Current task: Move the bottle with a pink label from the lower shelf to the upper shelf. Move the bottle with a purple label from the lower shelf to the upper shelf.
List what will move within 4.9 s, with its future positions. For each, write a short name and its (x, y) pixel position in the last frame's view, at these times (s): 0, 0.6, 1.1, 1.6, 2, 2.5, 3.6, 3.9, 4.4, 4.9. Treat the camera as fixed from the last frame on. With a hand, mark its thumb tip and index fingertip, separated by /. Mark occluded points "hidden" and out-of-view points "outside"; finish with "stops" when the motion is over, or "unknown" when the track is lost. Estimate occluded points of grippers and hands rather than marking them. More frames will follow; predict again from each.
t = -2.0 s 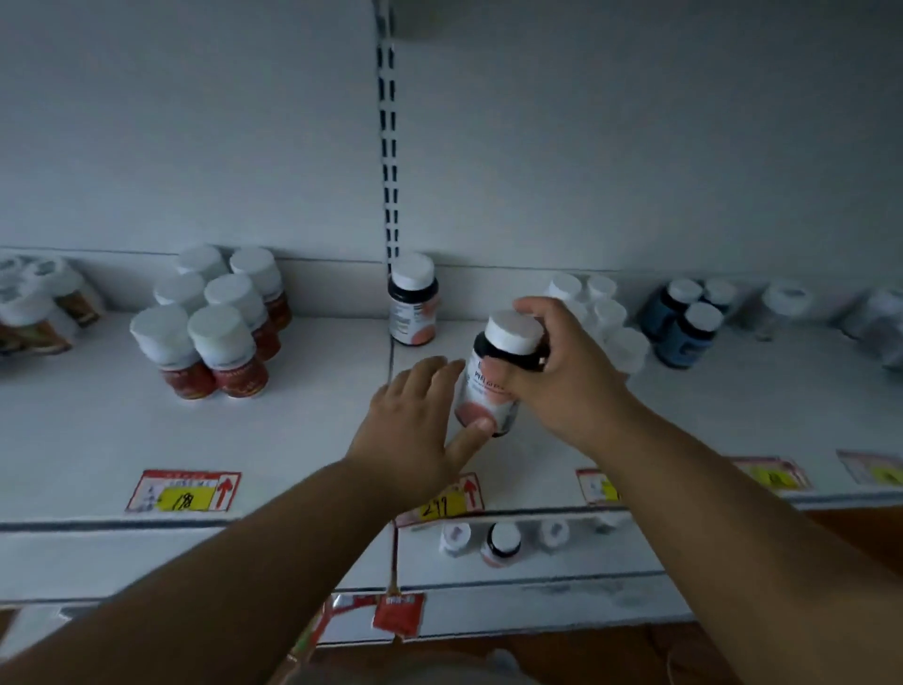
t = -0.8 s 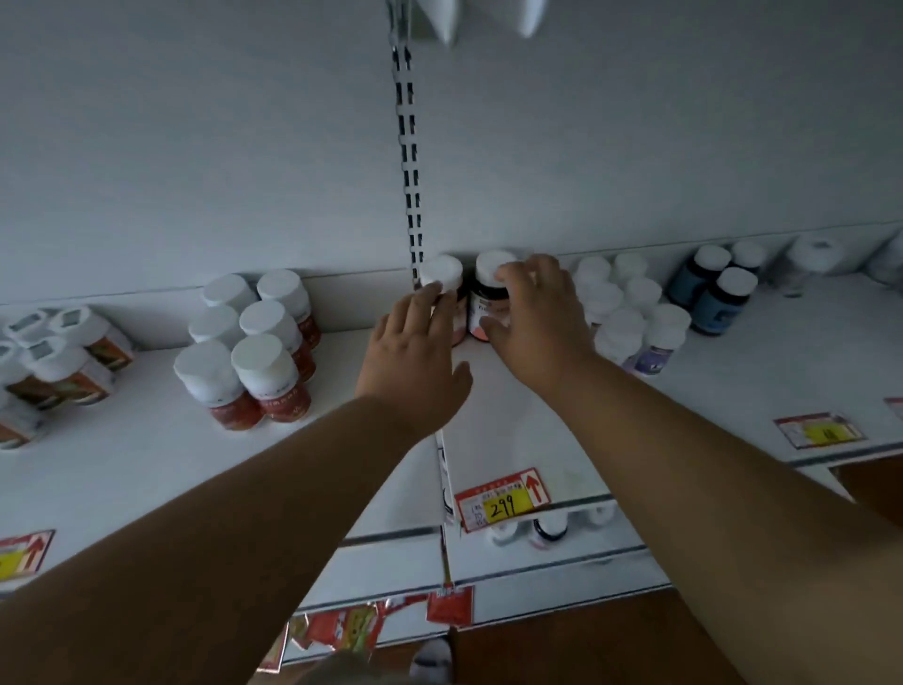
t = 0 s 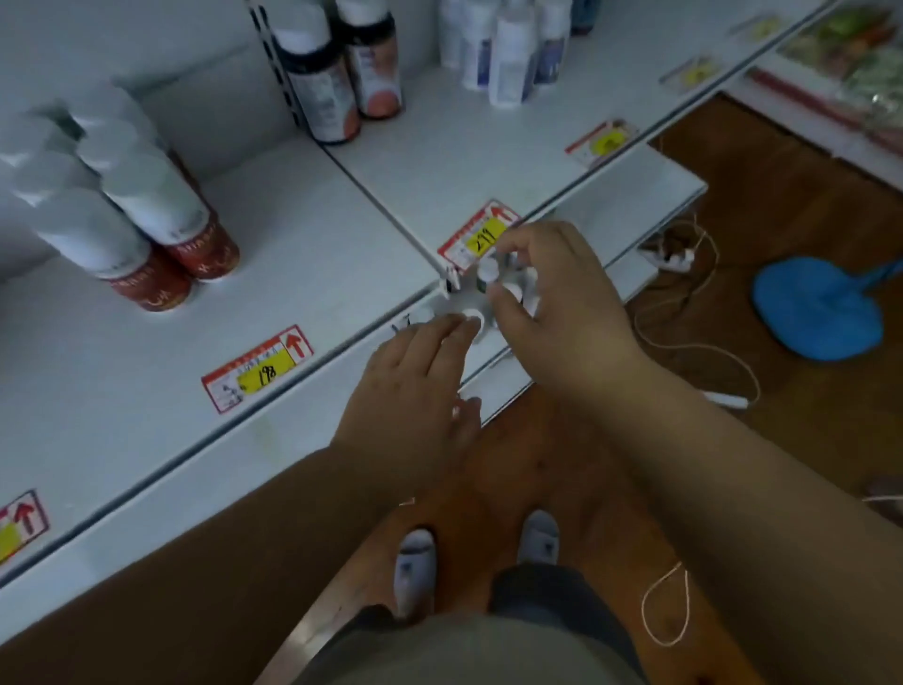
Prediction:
dark bottle with pink label: (427, 328) (427, 328) (420, 330) (549, 371) (591, 230) (400, 101) (348, 106) stops
left hand: (475, 404)/(466, 325) (451, 384)/(436, 347) (424, 352)/(401, 322) (556, 398)/(529, 372) (596, 261)/(538, 212) (439, 158)/(358, 134) (459, 314)/(422, 258) (503, 395)/(479, 333) (425, 351)/(411, 320) (389, 319)/(379, 299)
right hand: (496, 284)/(499, 247) (453, 373)/(461, 348) (406, 339)/(419, 307) (559, 331)/(556, 323) (595, 154)/(591, 147) (362, 105)/(362, 33) (450, 238)/(449, 184) (521, 326)/(519, 283) (442, 354)/(447, 329) (387, 309)/(387, 276)

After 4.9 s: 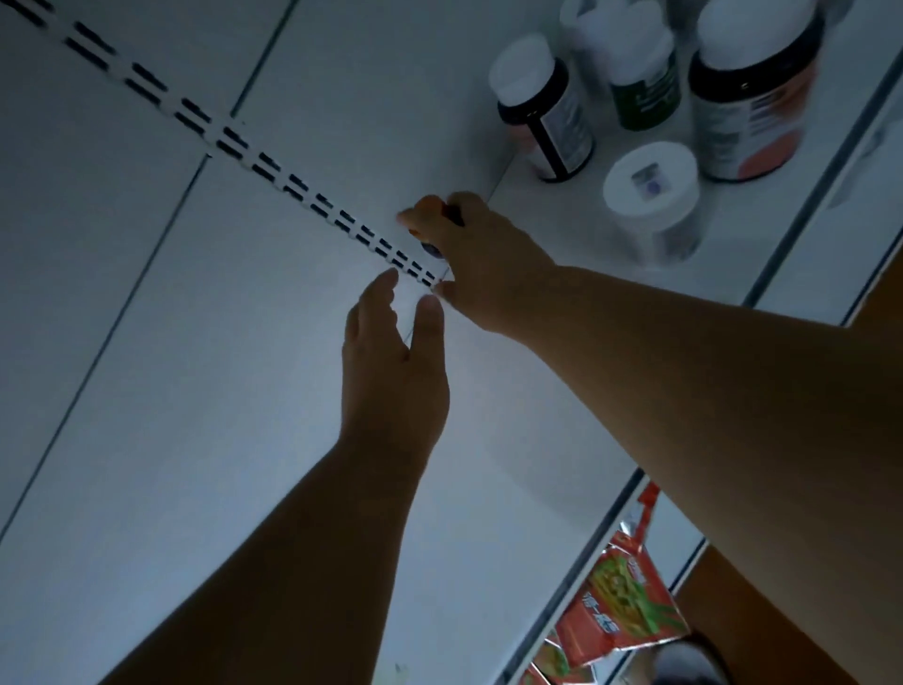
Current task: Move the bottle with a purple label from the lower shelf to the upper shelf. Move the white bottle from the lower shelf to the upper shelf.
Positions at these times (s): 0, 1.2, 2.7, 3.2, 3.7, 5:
white bottle with gold-banded label: (655, 202) (655, 202) (655, 202) (655, 202) (655, 202) (670, 233)

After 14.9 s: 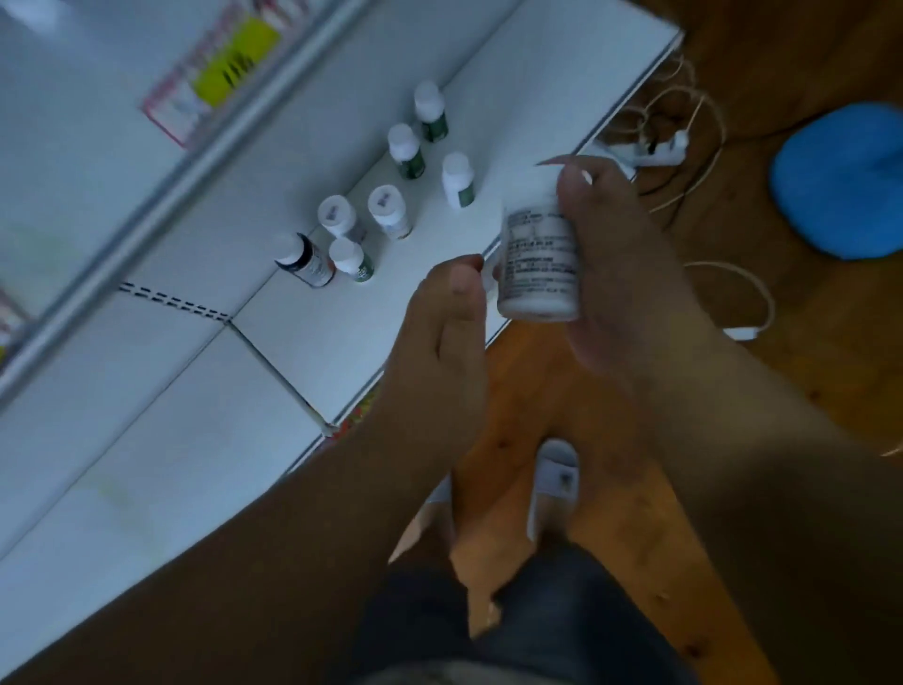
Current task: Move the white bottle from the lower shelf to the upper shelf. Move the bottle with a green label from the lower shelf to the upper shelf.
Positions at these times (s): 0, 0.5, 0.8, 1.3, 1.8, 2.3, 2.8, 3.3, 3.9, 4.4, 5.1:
white bottle with gold-banded label: (539, 247) hidden hidden hidden hidden hidden outside outside outside outside hidden

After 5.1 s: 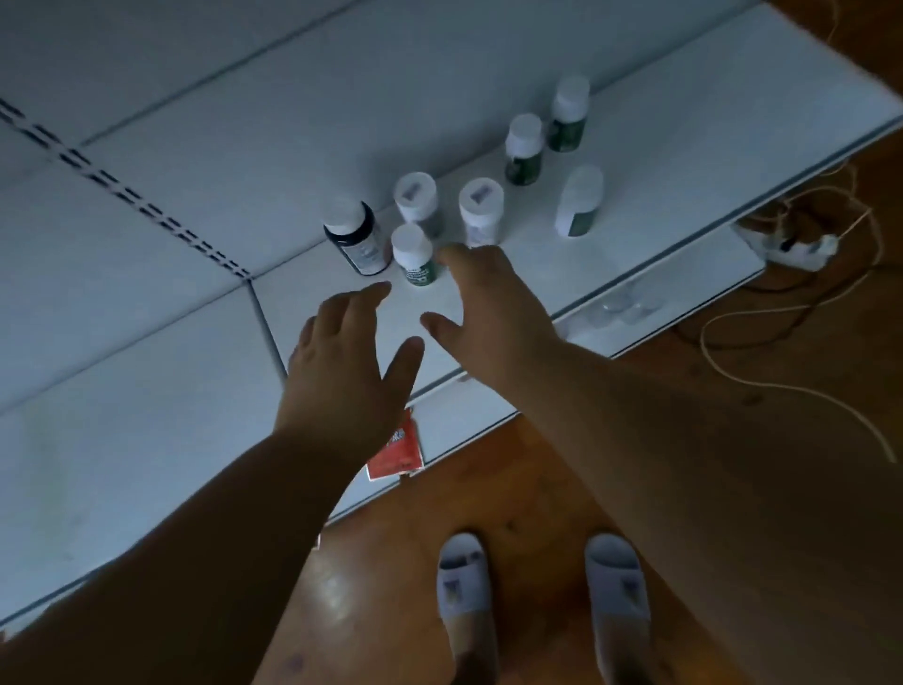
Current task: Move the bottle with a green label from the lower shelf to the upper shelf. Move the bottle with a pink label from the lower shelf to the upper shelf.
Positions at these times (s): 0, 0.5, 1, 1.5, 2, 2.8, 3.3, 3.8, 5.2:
white bottle with green label: (413, 254) (407, 252) (481, 437) hidden hidden hidden hidden hidden hidden
left hand: (418, 338)/(384, 285) (409, 307)/(380, 264) (321, 495)/(391, 397) unknown
right hand: (419, 317)/(437, 253) (402, 272)/(405, 234) (487, 403)/(451, 322) unknown

